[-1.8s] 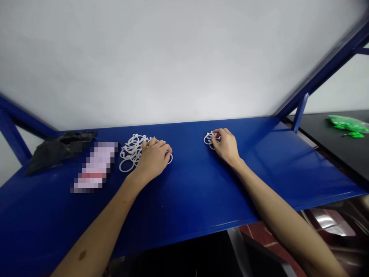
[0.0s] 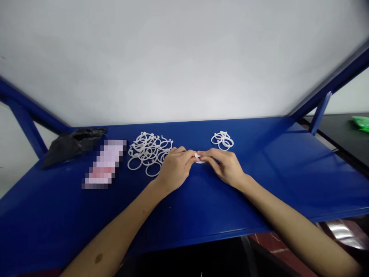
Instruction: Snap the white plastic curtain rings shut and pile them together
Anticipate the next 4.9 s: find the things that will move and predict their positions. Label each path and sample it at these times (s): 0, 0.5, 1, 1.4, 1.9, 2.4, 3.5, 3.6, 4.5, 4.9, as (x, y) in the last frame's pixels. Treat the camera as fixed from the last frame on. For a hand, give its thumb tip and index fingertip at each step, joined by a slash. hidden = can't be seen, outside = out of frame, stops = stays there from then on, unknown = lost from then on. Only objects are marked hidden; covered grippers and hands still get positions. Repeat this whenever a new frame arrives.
white plastic curtain ring: (199, 158) (239, 141) stops
white plastic curtain ring: hidden hidden (168, 146) (179, 144) (198, 156) (201, 156) hidden hidden hidden hidden
white plastic curtain ring: hidden hidden hidden hidden hidden hidden (182, 155) (185, 155) (187, 159) (196, 154)
left hand: (195, 155)/(196, 160) (170, 145)/(171, 140) (168, 144)/(170, 143) (170, 138)/(173, 137) (194, 152)/(196, 152) (193, 155)/(195, 155) (173, 149)/(177, 151) (176, 151)/(179, 153) (184, 157)/(186, 155) (186, 158)/(188, 148)
right hand: (203, 158)/(194, 158) (237, 133)/(234, 134) (238, 133)/(235, 134) (233, 130)/(232, 129) (202, 154)/(202, 155) (205, 155)/(200, 155) (210, 145)/(206, 138) (200, 157)/(194, 145) (189, 167)/(190, 162) (201, 154)/(194, 151)

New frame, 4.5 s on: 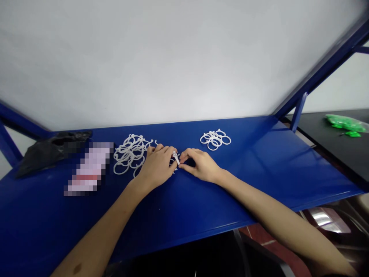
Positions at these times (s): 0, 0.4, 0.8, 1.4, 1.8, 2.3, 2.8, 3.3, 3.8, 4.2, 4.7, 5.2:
white plastic curtain ring: (177, 160) (186, 155) (190, 152) (186, 152) (184, 160) (232, 136) (228, 142) (227, 143) (226, 143) (226, 143) hidden hidden
white plastic curtain ring: hidden hidden hidden hidden hidden (173, 159) (169, 153) (172, 146) (185, 154) (187, 161) (198, 154) (226, 141)
white plastic curtain ring: hidden hidden hidden hidden hidden hidden (168, 163) (173, 157) (185, 165) (191, 167) (176, 150) (175, 159)
left hand: (175, 158)/(177, 156) (177, 159)/(178, 149) (178, 165)/(184, 168) (181, 151)/(182, 150) (177, 153)/(182, 160) (172, 155)/(173, 153) (166, 148)/(166, 151) (168, 141)/(170, 139) (183, 151)/(185, 150) (185, 157)/(186, 160) (178, 149)/(179, 149) (170, 152)/(175, 149)
right hand: (180, 168)/(181, 163) (191, 154)/(184, 152) (193, 148)/(188, 149) (191, 148)/(191, 146) (190, 160)/(187, 163) (229, 132)/(227, 130) (229, 139)/(229, 139) (211, 138)/(211, 135) (190, 155)/(188, 152) (192, 159)/(187, 159) (199, 150)/(195, 152) (227, 137)/(224, 138)

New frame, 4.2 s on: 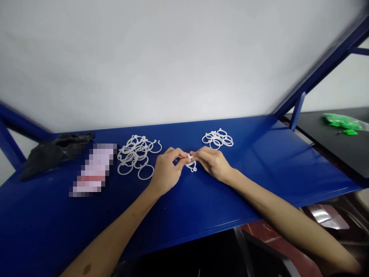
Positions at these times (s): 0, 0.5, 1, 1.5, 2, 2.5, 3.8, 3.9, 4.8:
white plastic curtain ring: (190, 161) (201, 154) (228, 140) (226, 146) (226, 146) (226, 146) hidden hidden hidden
white plastic curtain ring: (193, 166) (178, 150) (177, 159) (179, 155) (185, 153) (185, 161) (216, 141) hidden hidden
white plastic curtain ring: (155, 147) (155, 147) (155, 147) (155, 147) (155, 147) (155, 147) (161, 147) (169, 145) (188, 158)
left hand: (188, 157)/(189, 159) (180, 149)/(181, 149) (172, 153)/(176, 149) (181, 159)/(187, 157) (182, 147)/(182, 146) (184, 153)/(186, 155) (163, 147)/(162, 150) (170, 146)/(170, 150) (185, 152)/(188, 152)
right hand: (194, 159)/(190, 159) (201, 150)/(197, 151) (227, 136)/(225, 137) (224, 133)/(222, 133) (191, 156)/(191, 152) (191, 162)/(192, 165) (211, 140)/(208, 139) (203, 146)/(201, 144) (191, 158)/(190, 155)

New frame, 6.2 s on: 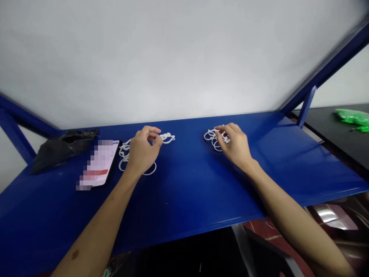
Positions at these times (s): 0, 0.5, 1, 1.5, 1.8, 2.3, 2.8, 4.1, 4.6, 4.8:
white plastic curtain ring: (158, 139) (187, 150) (191, 156) (218, 133) (232, 134) hidden hidden hidden hidden hidden
white plastic curtain ring: (169, 138) (175, 138) (175, 138) (175, 138) (173, 142) (179, 141) (196, 148) (209, 138) (238, 136) (238, 136)
white plastic curtain ring: (166, 139) (168, 140) (170, 141) (170, 143) (170, 144) (175, 145) (183, 153) (171, 153) (170, 155) (174, 158)
left hand: (158, 137)/(160, 132) (182, 149)/(185, 143) (189, 151)/(193, 151) (183, 149)/(187, 141) (177, 150)/(178, 144) (176, 146)/(179, 142) (183, 147)/(183, 146) (179, 150)/(182, 144) (171, 150)/(179, 152) (175, 152)/(176, 154)
right hand: (219, 133)/(215, 129) (192, 154)/(191, 152) (196, 154)/(195, 157) (217, 131)/(212, 133) (231, 130)/(229, 129) (214, 136)/(212, 132) (195, 151)/(194, 143) (209, 135)/(204, 136) (239, 132)/(238, 132) (238, 131)/(238, 131)

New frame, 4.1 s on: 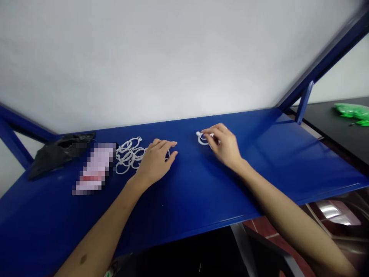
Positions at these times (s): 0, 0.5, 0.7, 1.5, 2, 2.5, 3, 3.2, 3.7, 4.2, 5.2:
white plastic curtain ring: (203, 138) (235, 134) (235, 135) hidden hidden hidden hidden hidden hidden hidden hidden
white plastic curtain ring: (167, 155) (167, 157) (171, 159) (185, 156) (187, 157) (241, 138) (240, 139) (238, 139) (238, 139) hidden hidden
white plastic curtain ring: hidden hidden hidden hidden hidden hidden hidden hidden (142, 149) (169, 156) (186, 167)
left hand: (176, 151)/(179, 145) (167, 151)/(176, 153) (172, 153)/(173, 155) (182, 152)/(184, 148) (185, 155)/(187, 152) (148, 151)/(153, 144) (139, 152)/(146, 146) (139, 152)/(145, 146) (149, 149)/(148, 148) (166, 148)/(169, 145) (183, 163)/(189, 156)
right hand: (205, 135)/(200, 136) (236, 130)/(235, 131) (235, 130)/(235, 130) (187, 156)/(187, 155) (191, 158)/(187, 159) (242, 137)/(240, 135) (240, 137)/(238, 137) (241, 137)/(239, 137) (240, 136)/(238, 136) (232, 136)/(231, 132) (190, 163)/(192, 167)

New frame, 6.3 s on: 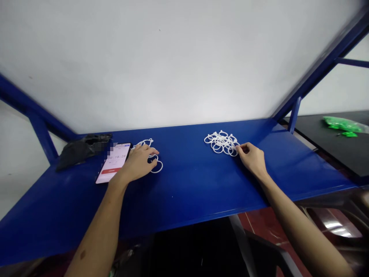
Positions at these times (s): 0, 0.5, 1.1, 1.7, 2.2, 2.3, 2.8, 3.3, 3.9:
white plastic curtain ring: hidden (152, 150) (185, 154) (185, 163) (182, 165) (182, 166) (203, 152) (233, 153) (233, 153)
left hand: (155, 158)/(158, 154) (158, 149)/(158, 142) (188, 159)/(185, 153) (181, 158)/(183, 161) (183, 157)/(184, 162) (182, 160)/(184, 159) (161, 148)/(159, 147) (164, 159)/(166, 158) (163, 160)/(163, 161)
right hand: (236, 146)/(239, 150) (232, 144)/(233, 145) (191, 152)/(190, 152) (189, 163)/(186, 164) (189, 162)/(183, 157) (189, 163)/(182, 163) (209, 153)/(206, 154) (227, 153)/(225, 150) (228, 151)/(226, 149)

